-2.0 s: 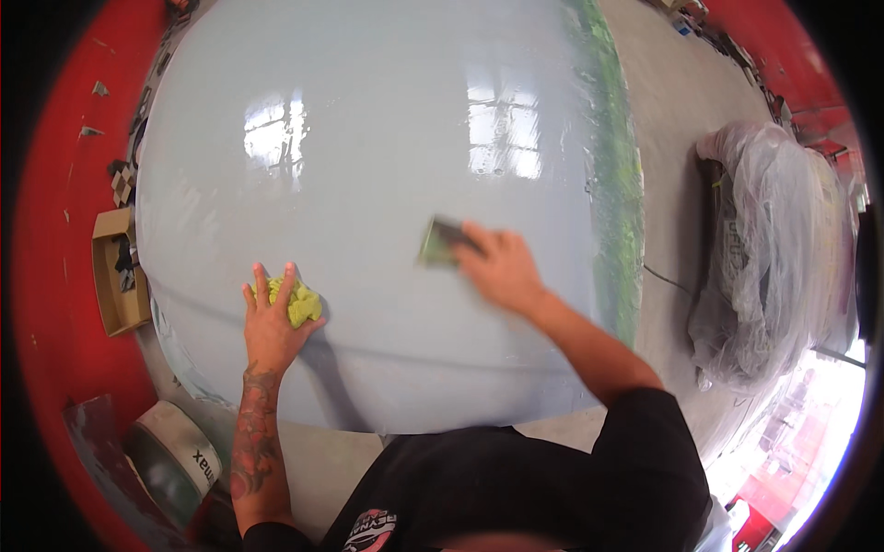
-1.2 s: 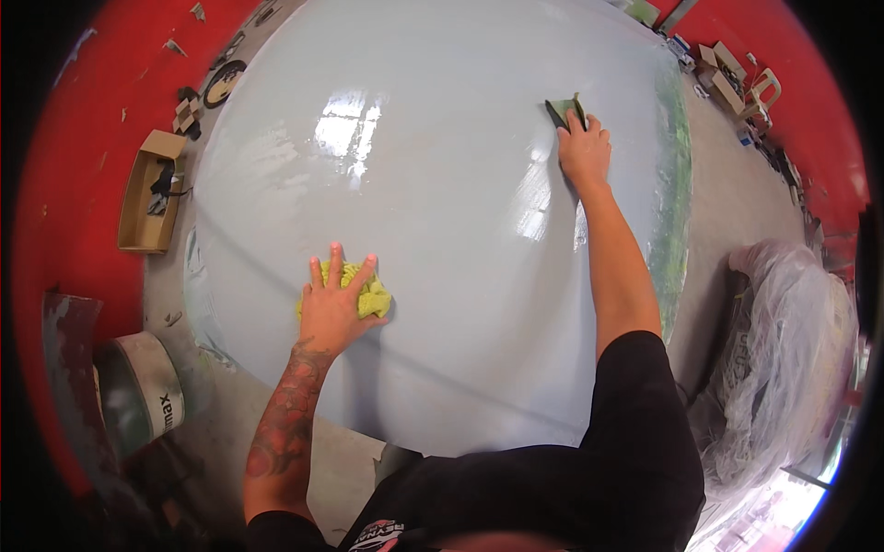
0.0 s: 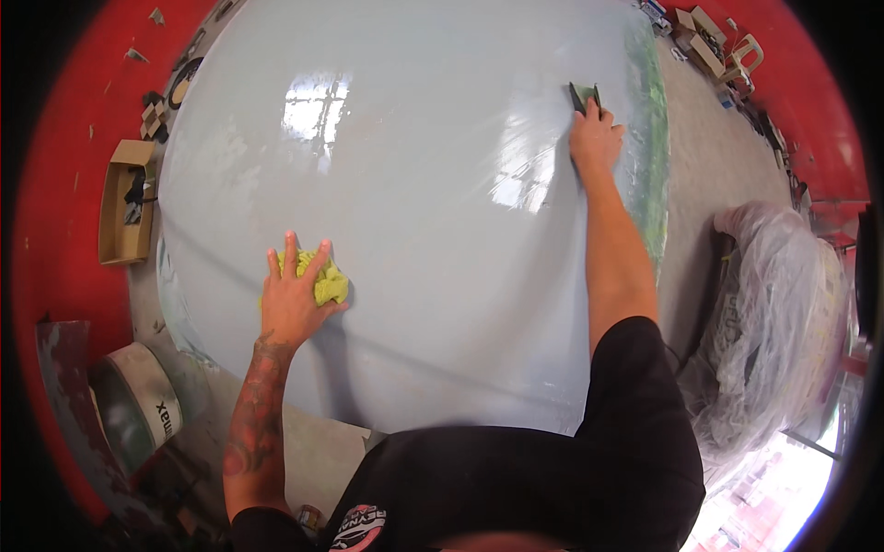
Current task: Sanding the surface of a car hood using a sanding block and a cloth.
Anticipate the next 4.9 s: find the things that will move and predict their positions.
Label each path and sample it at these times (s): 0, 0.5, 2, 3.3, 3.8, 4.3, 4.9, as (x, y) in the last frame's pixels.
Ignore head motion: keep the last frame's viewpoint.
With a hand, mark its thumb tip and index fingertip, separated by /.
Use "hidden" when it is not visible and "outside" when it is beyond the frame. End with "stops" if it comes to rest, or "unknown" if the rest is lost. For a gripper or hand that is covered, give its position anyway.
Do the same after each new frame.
black sanding block with green sandpaper: (584, 99) (534, 143) (367, 287) (582, 305) (599, 214) (536, 170) (544, 142)
yellow cloth: (318, 279) (315, 278) (272, 248) (268, 249) (299, 266) (296, 278) (302, 275)
left hand: (333, 308)/(326, 243) (337, 304)/(326, 242) (284, 269)/(279, 214) (280, 268)/(273, 213) (313, 289)/(308, 230) (310, 301)/(304, 242) (317, 302)/(310, 241)
right hand: (571, 117)/(583, 102) (530, 171)/(540, 150) (385, 316)/(386, 295) (567, 331)/(582, 316) (585, 238)/(598, 218) (529, 205)/(531, 181) (534, 167)/(543, 149)

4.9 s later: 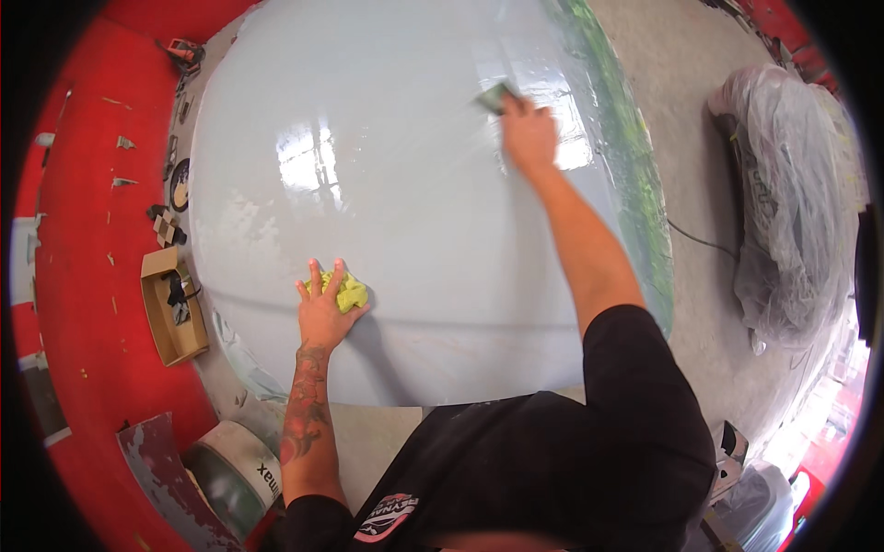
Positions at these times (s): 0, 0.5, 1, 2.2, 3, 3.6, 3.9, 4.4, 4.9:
black sanding block with green sandpaper: (497, 98) (475, 224) (463, 268) (554, 322) (358, 331) (484, 309) (425, 308) (432, 288) (472, 306)
yellow cloth: (343, 291) (346, 284) (351, 272) (302, 318) (314, 263) stops
left hand: (364, 309)/(339, 260) (368, 305)/(344, 254) (357, 292)/(344, 254) (320, 320)/(304, 299) (329, 284)/(315, 234) (330, 292)/(322, 240) stops
right hand: (499, 122)/(500, 104) (496, 251)/(493, 232) (475, 295)/(473, 272) (531, 337)/(545, 317) (377, 343)/(378, 314) (469, 317)/(486, 307) (422, 319)/(434, 304) (430, 307)/(443, 286) (453, 320)/(467, 306)

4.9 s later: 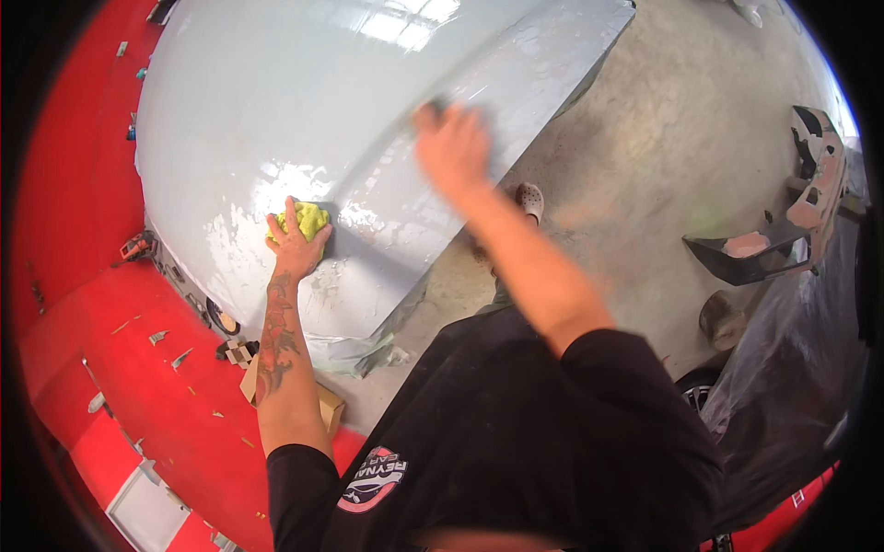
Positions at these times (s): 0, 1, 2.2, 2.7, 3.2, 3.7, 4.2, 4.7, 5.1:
black sanding block with green sandpaper: (432, 112) (528, 83) (552, 68) (541, 45) (555, 10) (596, 16) (619, 17) (544, 45) (559, 24)
yellow cloth: (304, 221) hidden (298, 238) hidden hidden hidden hidden hidden hidden
right hand: (431, 138)/(429, 117) (512, 111)/(523, 90) (548, 84)/(558, 57) (546, 58)/(549, 36) (562, 29)/(562, 5) (581, 26)/(580, 7) (598, 36)/(606, 21) (540, 62)/(545, 37) (550, 43)/(557, 20)

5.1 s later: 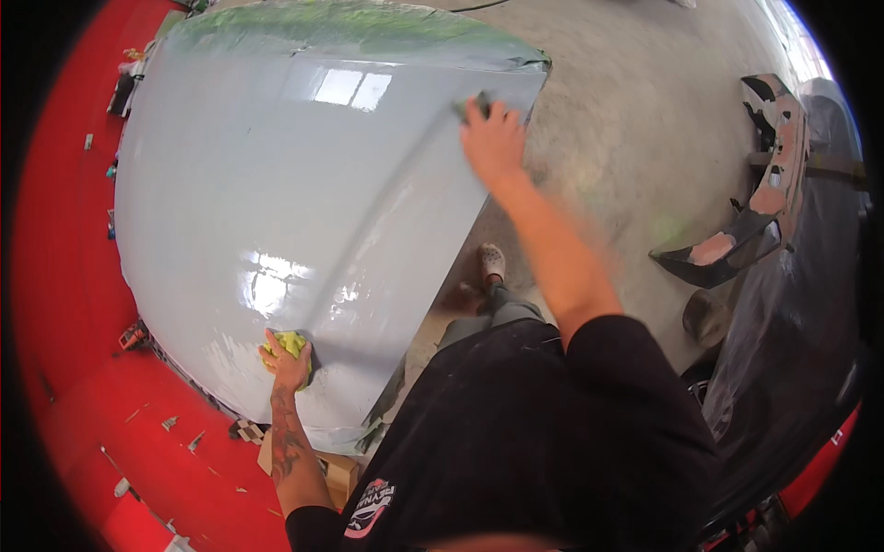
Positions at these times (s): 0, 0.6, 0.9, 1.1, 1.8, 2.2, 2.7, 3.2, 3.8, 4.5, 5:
black sanding block with green sandpaper: (474, 108) (367, 266) (463, 135) (357, 263) (315, 295) (334, 310) (356, 294) (383, 283) (380, 346) (444, 212) (458, 197)
right hand: (468, 130)/(471, 103) (389, 265)/(375, 251) (450, 162)/(453, 138) (375, 273)/(368, 257) (337, 302)/(322, 290) (357, 310)/(349, 295) (375, 303)/(365, 283) (402, 294)/(394, 274) (400, 348)/(385, 337) (449, 237)/(443, 214) (463, 222)/(461, 195)

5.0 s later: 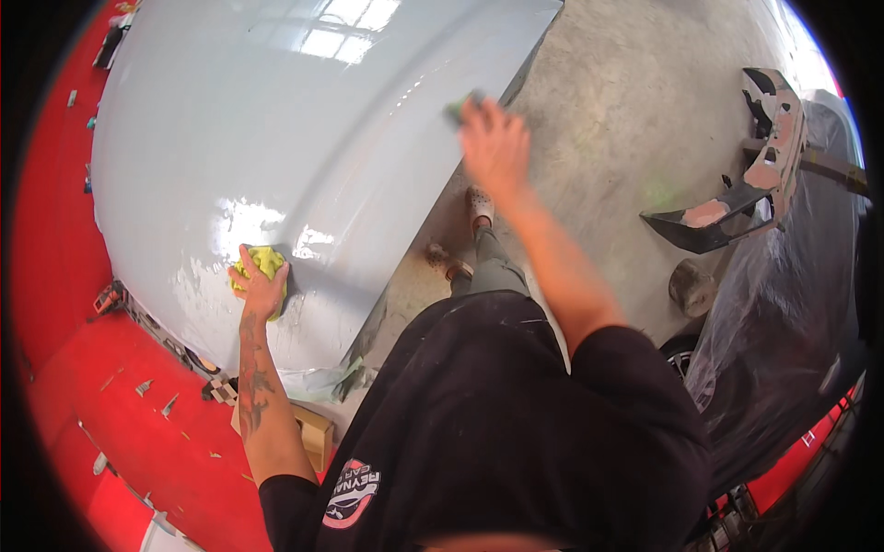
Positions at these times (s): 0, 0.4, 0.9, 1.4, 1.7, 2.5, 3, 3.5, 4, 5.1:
black sanding block with green sandpaper: (466, 109) (473, 119) (511, 71) (420, 139) (515, 25) (324, 242) (315, 219) (301, 227) (304, 236) (313, 219)
right hand: (468, 135)/(469, 106) (472, 137)/(477, 107) (510, 73)/(519, 54) (444, 143)/(432, 128) (510, 47)/(504, 23) (348, 241)/(338, 221) (339, 221)/(324, 205) (323, 229)/(308, 223) (328, 241)/(315, 234) (336, 215)/(325, 206)

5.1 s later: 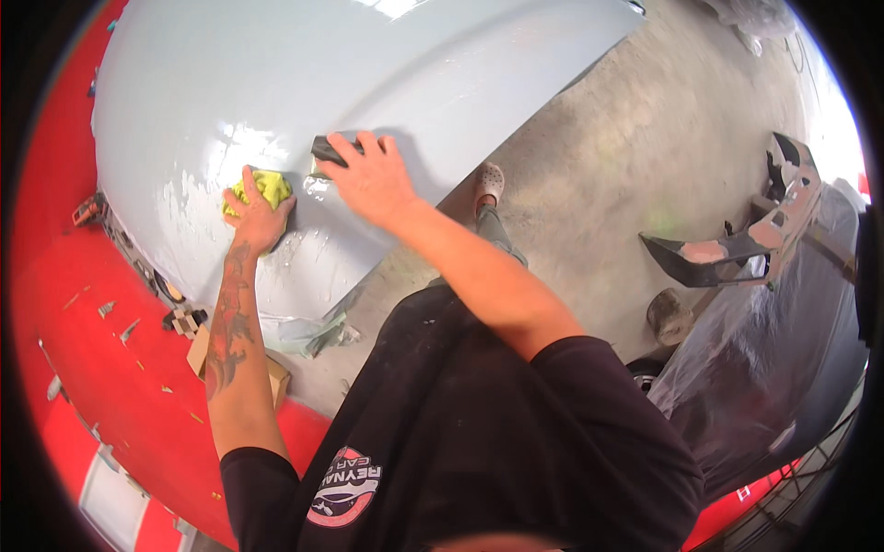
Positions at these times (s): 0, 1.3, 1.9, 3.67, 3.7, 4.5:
black sanding block with green sandpaper: (329, 155) (566, 12) (516, 39) (448, 135) (413, 161) (512, 86)
right hand: (356, 156)/(346, 144) (545, 27)/(548, 13) (498, 64)/(495, 43) (446, 161)/(453, 130) (433, 182)/(432, 152) (509, 115)/(517, 87)

